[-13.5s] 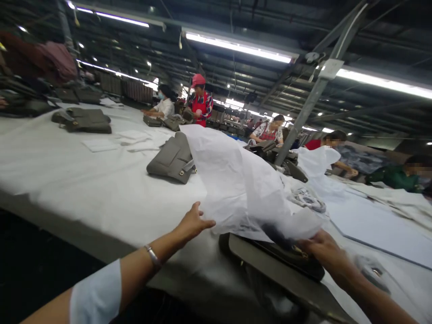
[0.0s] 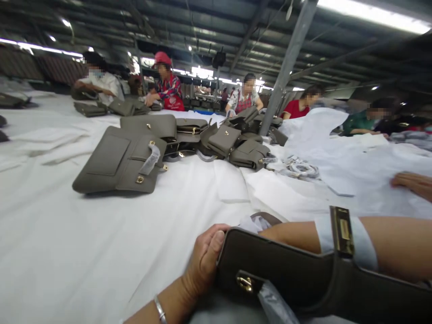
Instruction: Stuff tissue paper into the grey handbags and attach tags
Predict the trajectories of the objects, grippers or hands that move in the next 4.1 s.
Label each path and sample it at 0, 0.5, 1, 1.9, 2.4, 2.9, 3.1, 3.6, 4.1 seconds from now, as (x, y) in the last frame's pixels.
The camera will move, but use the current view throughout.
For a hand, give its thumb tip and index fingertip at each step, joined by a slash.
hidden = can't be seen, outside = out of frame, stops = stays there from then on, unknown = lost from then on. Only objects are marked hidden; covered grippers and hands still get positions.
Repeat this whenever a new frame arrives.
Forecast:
grey handbag with gold clasp: (277, 274) (305, 304) (284, 282) (301, 305) (328, 308) (325, 315) (316, 304) (299, 289) (299, 312)
white tissue paper sheet: hidden (267, 254) (259, 256) (284, 261) (300, 260) (294, 258) (292, 257) (287, 256) (288, 264)
left hand: (222, 234)/(231, 231) (287, 262)/(287, 223) (258, 246)/(276, 240) (260, 254)/(247, 262) (296, 244)/(293, 243) (304, 279)/(326, 284) (306, 280)/(325, 288) (290, 264)/(288, 254) (290, 251)/(293, 250)

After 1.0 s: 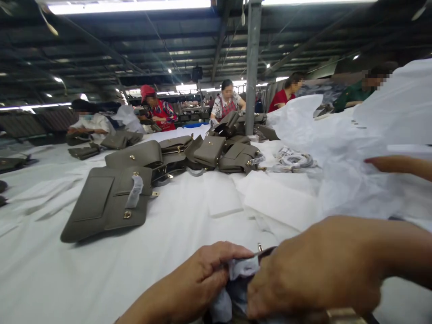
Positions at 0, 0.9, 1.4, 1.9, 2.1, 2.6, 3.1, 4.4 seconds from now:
grey handbag with gold clasp: (260, 310) outside outside outside outside (289, 309) outside outside
white tissue paper sheet: (235, 281) (274, 276) (284, 275) (282, 271) (281, 270) (279, 267) (272, 282) (275, 278)
left hand: (236, 268)/(256, 255) (245, 274)/(233, 285) (273, 258)/(274, 255) (293, 295)/(322, 296) (298, 295)/(322, 299) (280, 278)/(279, 265) (268, 267)/(276, 263) (260, 255)/(252, 251)
right hand: (298, 304)/(262, 322) (302, 274)/(268, 243) (353, 318)/(329, 291) outside/(349, 307) outside/(344, 299) (331, 321)/(310, 300) outside/(302, 296) outside/(314, 301)

